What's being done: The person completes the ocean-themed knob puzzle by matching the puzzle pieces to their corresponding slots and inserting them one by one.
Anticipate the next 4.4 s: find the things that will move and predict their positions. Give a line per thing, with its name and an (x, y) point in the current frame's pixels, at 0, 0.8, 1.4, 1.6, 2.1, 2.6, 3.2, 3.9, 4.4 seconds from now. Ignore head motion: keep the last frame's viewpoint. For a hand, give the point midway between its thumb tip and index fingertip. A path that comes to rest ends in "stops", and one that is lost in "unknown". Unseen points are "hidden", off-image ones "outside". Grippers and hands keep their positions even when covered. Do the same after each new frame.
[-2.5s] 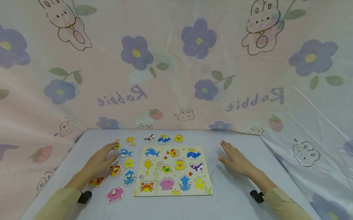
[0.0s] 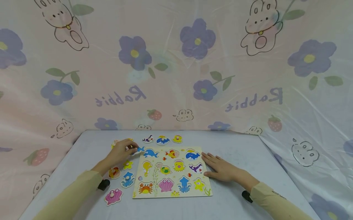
light blue dolphin puzzle piece: (137, 149) (152, 154) stops
left hand: (138, 150) (152, 153) (152, 153) (152, 153) (152, 154) (148, 155) (141, 167) (119, 170) (114, 173)

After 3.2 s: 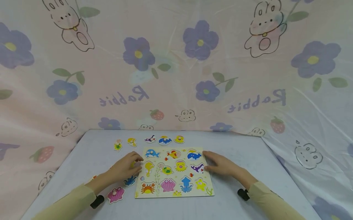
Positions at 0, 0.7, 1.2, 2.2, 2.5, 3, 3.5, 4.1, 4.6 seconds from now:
red and yellow fish puzzle piece: (116, 171) (116, 171) (117, 171) (117, 170) (121, 167) (134, 160) (152, 153) (171, 153) (175, 154)
left hand: (143, 166) (122, 169) (116, 172) (117, 171) (120, 168) (134, 161) (153, 154) (170, 154) (175, 154)

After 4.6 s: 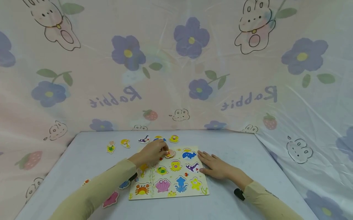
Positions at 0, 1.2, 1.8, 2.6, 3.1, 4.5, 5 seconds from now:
dark blue whale puzzle piece: (160, 139) (160, 139) (160, 139) (160, 141) (160, 141) (177, 147) (187, 152)
left hand: (169, 153) (171, 154) (165, 144) (161, 141) (161, 141) (178, 147) (187, 152)

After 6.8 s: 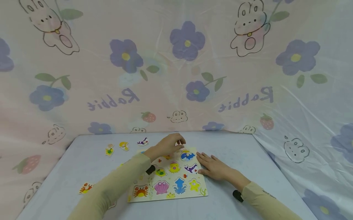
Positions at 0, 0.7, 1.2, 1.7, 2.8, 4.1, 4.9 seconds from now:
yellow seahorse puzzle piece: (124, 145) (124, 145) (124, 145) (125, 146) (129, 147) (142, 170) (142, 170)
left hand: (186, 146) (152, 135) (130, 143) (125, 146) (130, 147) (143, 173) (143, 173)

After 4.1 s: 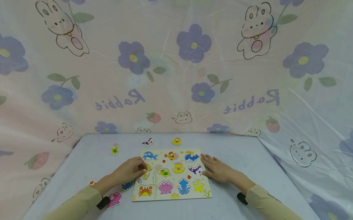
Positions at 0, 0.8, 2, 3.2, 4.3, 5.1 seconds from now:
green and yellow turtle puzzle piece: (115, 149) (115, 149) (115, 149) (115, 150) (135, 152) (159, 166)
left hand: (147, 173) (147, 173) (123, 148) (116, 149) (136, 153) (160, 167)

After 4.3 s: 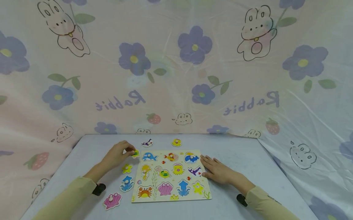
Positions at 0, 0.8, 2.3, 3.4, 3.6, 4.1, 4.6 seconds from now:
green and yellow turtle puzzle piece: (135, 153) (159, 167) (165, 173) stops
left hand: (135, 153) (160, 168) (165, 175) (164, 160) (166, 153) (175, 141) (178, 141)

